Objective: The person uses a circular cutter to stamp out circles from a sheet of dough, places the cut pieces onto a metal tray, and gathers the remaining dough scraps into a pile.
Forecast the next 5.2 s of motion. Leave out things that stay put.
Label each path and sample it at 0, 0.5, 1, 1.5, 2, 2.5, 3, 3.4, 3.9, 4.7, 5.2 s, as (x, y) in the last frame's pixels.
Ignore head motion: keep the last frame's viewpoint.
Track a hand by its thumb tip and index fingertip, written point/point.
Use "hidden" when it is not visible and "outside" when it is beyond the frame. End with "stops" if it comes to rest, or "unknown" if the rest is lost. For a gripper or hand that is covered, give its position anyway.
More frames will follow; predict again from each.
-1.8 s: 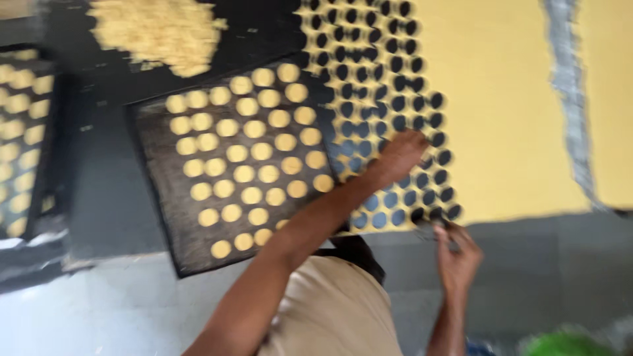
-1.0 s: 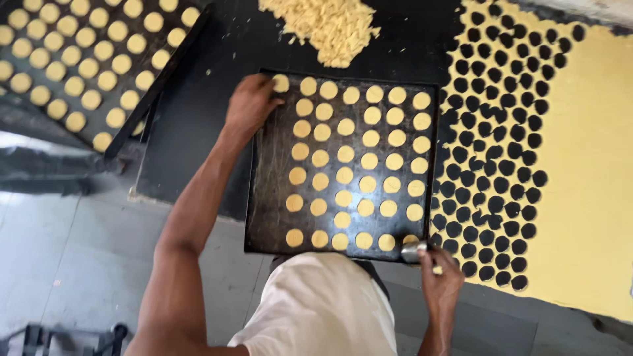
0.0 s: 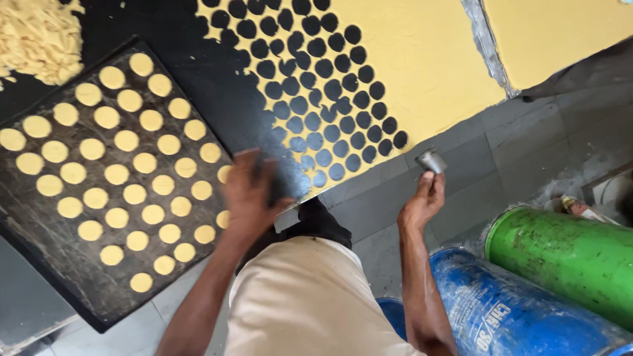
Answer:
round metal dough cutter: (430, 161) (376, 158) (348, 113) (361, 137) (355, 158) (389, 133) (363, 104) (287, 58) (249, 19) outside outside
leftover dough scraps: (312, 84) (312, 84) (330, 83) (338, 101) (344, 105) (327, 97) (282, 84) (260, 75) (257, 66) (251, 48) (254, 57)
left hand: (291, 201)/(271, 162) (341, 194)/(328, 151) (341, 148)/(326, 110) (324, 157)/(299, 129) (313, 131)/(298, 112) (357, 179)/(332, 134) (294, 152)/(243, 121) (284, 100)/(229, 70) (272, 74)/(221, 48) outside outside
right hand: (426, 173)/(429, 164) (375, 169)/(374, 160) (343, 125)/(339, 122) (361, 149)/(359, 141) (359, 177)/(356, 171) (390, 138)/(393, 135) (367, 115)/(366, 114) (297, 72)/(294, 65) (264, 22)/(259, 18) outside outside

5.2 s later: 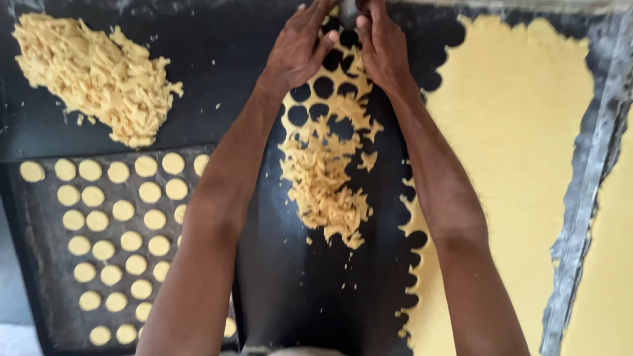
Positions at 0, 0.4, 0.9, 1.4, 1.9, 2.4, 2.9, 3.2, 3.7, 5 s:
round metal dough cutter: (348, 8) (351, 76) (352, 201) (347, 197) (329, 167) (355, 170) (358, 200) (357, 202) (350, 120) (360, 256)
black metal baking tray: (114, 252) (114, 252) (114, 252) (114, 252) (114, 252) (114, 252) (114, 252) (114, 252) (114, 252) (156, 254)
leftover dough scraps: (326, 158) (322, 175) (319, 248) (315, 269) (323, 242) (319, 231) (329, 252) (330, 250) (322, 157) (67, 176)
left hand: (337, 32)/outside (276, 114)/(275, 76) (296, 196)/(303, 166) (322, 208)/(327, 178) (355, 258)/(298, 214) (335, 229)/(289, 193) (338, 231)/(326, 203) (335, 236)/(330, 210) (327, 143)/(326, 125) (76, 276)/(35, 273)
right hand: (356, 23)/(363, 4) (361, 88)/(370, 81) (358, 213)/(360, 197) (345, 212)/(354, 191) (340, 169)/(346, 159) (360, 185)/(363, 177) (361, 212)/(360, 204) (360, 217)/(359, 209) (354, 137)/(354, 132) (363, 272)/(367, 261)

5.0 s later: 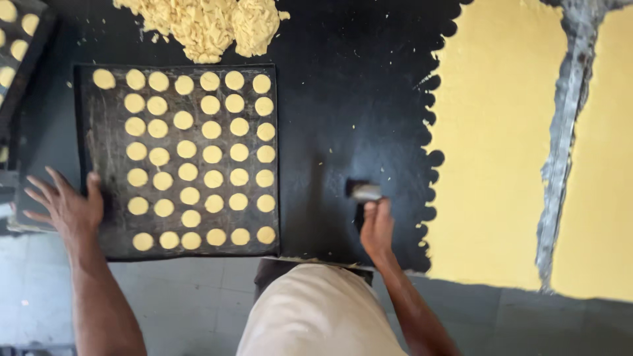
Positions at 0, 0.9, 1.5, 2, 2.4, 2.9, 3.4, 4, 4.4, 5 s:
round metal dough cutter: (364, 191) (294, 158) (367, 164) (372, 152) (356, 150) (368, 140) (369, 131) (367, 128) (368, 122) (369, 114)
black metal baking tray: (180, 162) (157, 172) (223, 148) (206, 169) (221, 186) stops
left hand: (95, 172)/(52, 164) (97, 187)/(86, 170) (168, 167)/(157, 149) (162, 179)/(151, 162) (167, 181)/(154, 164) (131, 168)/(114, 160) (58, 229)/(11, 236) (93, 225)/outside (93, 222)/outside (113, 217)/outside
right hand: (367, 202)/(369, 197) (294, 160)/(304, 148) (370, 174)/(372, 169) (374, 157)/(375, 155) (357, 160)/(353, 153) (371, 149)/(365, 143) (371, 139)/(365, 135) (367, 133)/(362, 129) (369, 126)/(366, 136) (371, 121)/(369, 137)

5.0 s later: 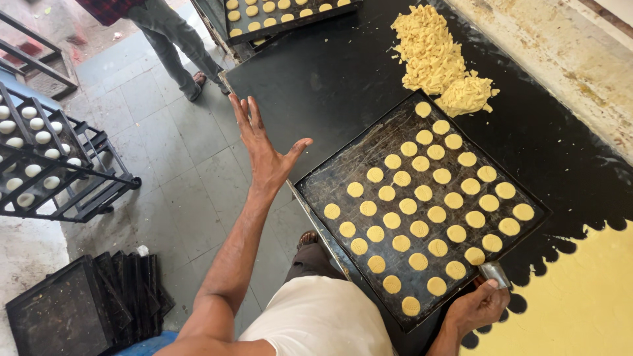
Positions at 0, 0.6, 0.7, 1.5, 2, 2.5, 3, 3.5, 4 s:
round metal dough cutter: (496, 275) (497, 276) (496, 276) (488, 267) (494, 280) (469, 292) (519, 295) (539, 316) (461, 250)
left hand: (314, 143)/(252, 99) (317, 142)/(257, 99) (318, 143)/(256, 98) (320, 172)/(308, 123) (349, 216)/(353, 176) (337, 230)/(346, 198) (342, 222)/(355, 194) (339, 210)/(351, 188) (390, 186)/(399, 170)
right hand: (495, 282)/(473, 288) (496, 283)/(478, 285) (496, 281)/(481, 283) (493, 275)/(482, 275) (488, 260)/(481, 260) (474, 304)/(469, 295) (524, 309)/(525, 304) (544, 312)/(550, 320) (470, 256)/(466, 252)

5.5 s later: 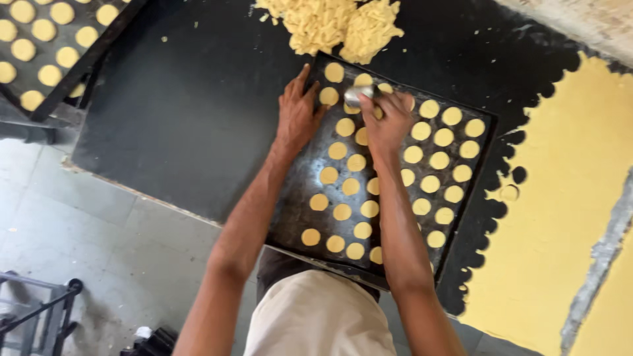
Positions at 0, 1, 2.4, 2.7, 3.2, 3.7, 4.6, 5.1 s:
round metal dough cutter: (358, 96) (516, 145) (515, 132) (384, 145) (397, 134) (524, 114) (354, 140) (548, 99)
yellow dough circle: (329, 97) (310, 76) stops
yellow dough circle: hidden hidden hidden hidden hidden hidden (274, 148) (342, 126)
left hand: (324, 103)/(316, 79) (305, 109)/(305, 90) (286, 112)/(286, 93) (288, 111)/(291, 103) (297, 138)/(293, 109) (288, 135)/(288, 118) (286, 153)/(280, 130) (284, 150)/(281, 130)
right hand: (357, 94)/(369, 97) (514, 141)/(525, 140) (519, 125)/(525, 125) (382, 140)/(401, 139) (405, 133)/(411, 137) (530, 110)/(524, 115) (355, 142)/(363, 145) (550, 108)/(545, 108)

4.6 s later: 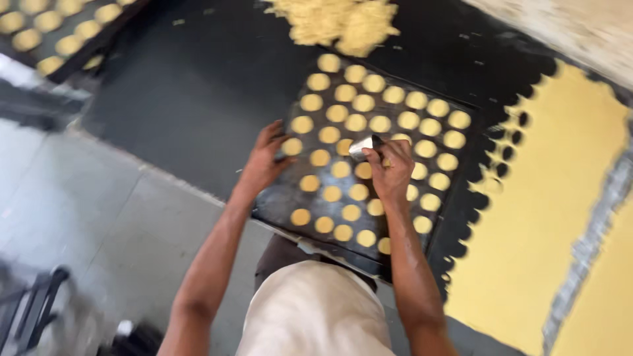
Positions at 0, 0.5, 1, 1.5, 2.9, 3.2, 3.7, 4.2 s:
round metal dough cutter: (362, 148) (549, 113) (474, 128) (328, 158) (329, 179) (289, 187) (421, 250) (439, 226)
black metal baking tray: (366, 163) (366, 163) (366, 163) (366, 163) (366, 163) (366, 163) (366, 163) (347, 157)
yellow dough circle: (292, 147) (356, 130) (283, 142) stops
yellow dough circle: hidden hidden hidden (279, 163) (264, 163) stops
yellow dough circle: hidden hidden hidden hidden hidden (233, 182) (260, 210) (260, 210)
left hand: (293, 162)/(288, 139) (291, 159)/(289, 139) (275, 159)/(277, 145) (285, 172)/(282, 152) (258, 164)/(261, 155) (266, 170)/(265, 154) (275, 174)/(270, 151) (247, 198)/(241, 180)
right hand: (363, 150)/(371, 153) (551, 122)/(546, 121) (481, 120)/(485, 127) (327, 152)/(334, 153) (327, 184)/(339, 173) (286, 194)/(295, 188) (434, 254)/(426, 255) (453, 231)/(442, 230)

